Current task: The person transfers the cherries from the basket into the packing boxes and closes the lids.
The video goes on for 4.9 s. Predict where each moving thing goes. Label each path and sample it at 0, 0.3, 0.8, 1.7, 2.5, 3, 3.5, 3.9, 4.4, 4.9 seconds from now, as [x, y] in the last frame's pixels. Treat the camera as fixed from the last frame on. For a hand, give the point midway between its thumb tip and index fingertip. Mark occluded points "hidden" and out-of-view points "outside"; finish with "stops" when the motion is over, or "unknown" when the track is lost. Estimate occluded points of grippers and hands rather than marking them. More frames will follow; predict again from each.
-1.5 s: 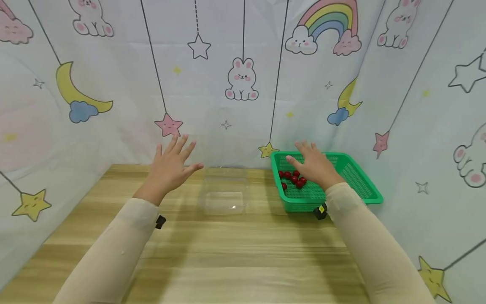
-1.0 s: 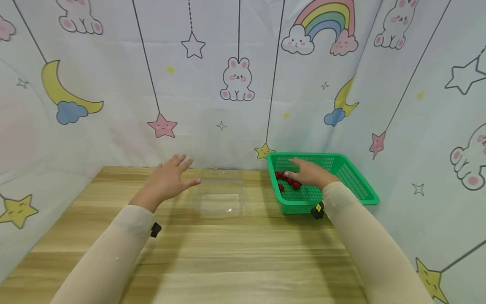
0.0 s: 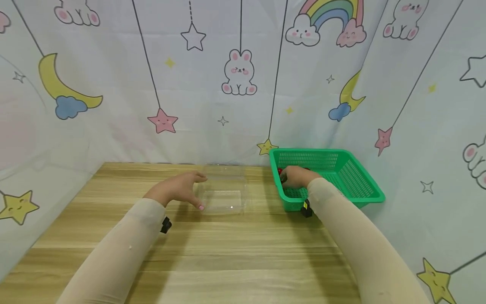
red cherry: hidden hidden hidden [269, 162] [217, 191] [212, 197] stops
right hand: [274, 183] [275, 185] [277, 185] [262, 162] [212, 193] [207, 199] [216, 187] [246, 162] [285, 156] [297, 167]

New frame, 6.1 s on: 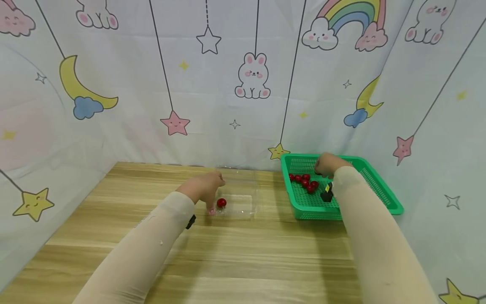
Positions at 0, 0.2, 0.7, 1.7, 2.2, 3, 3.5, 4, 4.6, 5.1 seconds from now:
red cherry: [315, 170] [312, 163] [280, 155] [232, 200] [230, 204] [229, 210] stops
right hand: [309, 169] [305, 164] [272, 161] [229, 200] [225, 204] [277, 168] [302, 170] [306, 178] stops

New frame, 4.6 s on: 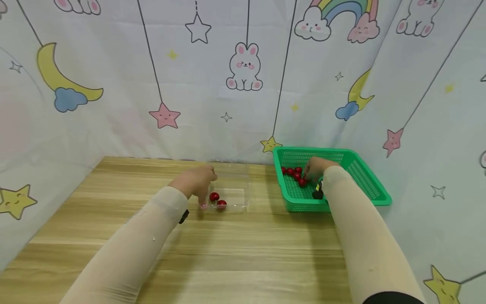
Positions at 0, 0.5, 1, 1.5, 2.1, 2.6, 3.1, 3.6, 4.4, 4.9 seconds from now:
red cherry: [308, 178] [308, 174] [286, 155] [247, 172] [223, 193] [219, 196] stops
right hand: [299, 177] [300, 174] [279, 156] [242, 174] [219, 192] [219, 189] [248, 167] [284, 164] [293, 181] [294, 182]

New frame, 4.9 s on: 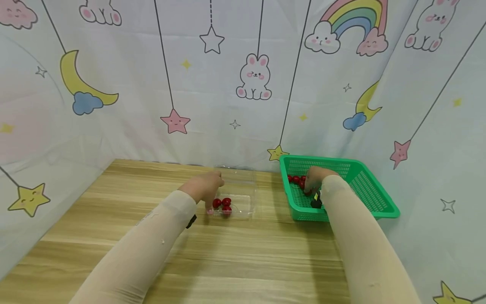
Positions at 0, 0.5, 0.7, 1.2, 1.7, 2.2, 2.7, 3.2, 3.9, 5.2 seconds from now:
red cherry: [308, 191] [305, 185] [297, 176] [266, 176] [238, 195] [235, 205] [236, 211] stops
right hand: [301, 190] [297, 181] [291, 174] [260, 177] [235, 196] [230, 203] [240, 186] [277, 165] [294, 180] [297, 176]

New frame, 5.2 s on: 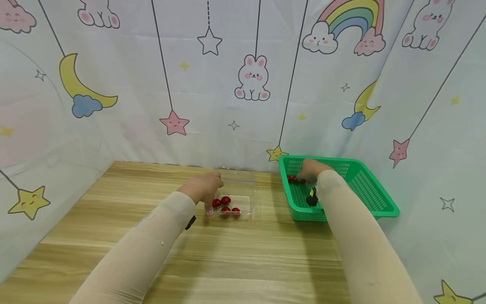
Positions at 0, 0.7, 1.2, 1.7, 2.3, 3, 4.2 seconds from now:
red cherry: [301, 182] [268, 166] [236, 195] [231, 203] stops
right hand: [296, 176] [261, 164] [233, 195] [229, 201] [237, 189] [284, 162] [297, 179]

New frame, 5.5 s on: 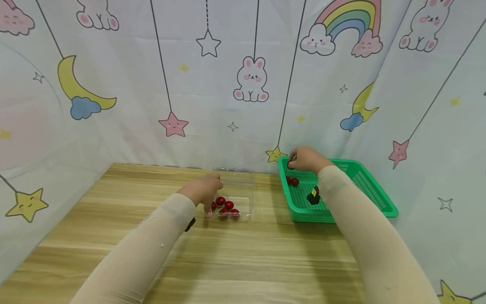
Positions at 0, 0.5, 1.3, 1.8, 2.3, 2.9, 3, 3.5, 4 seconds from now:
red cherry: [291, 165] [254, 177] [226, 200] [225, 196] stops
right hand: [283, 165] [248, 178] [227, 203] [235, 190] [263, 170] [290, 173] [291, 175] [288, 181] [288, 185]

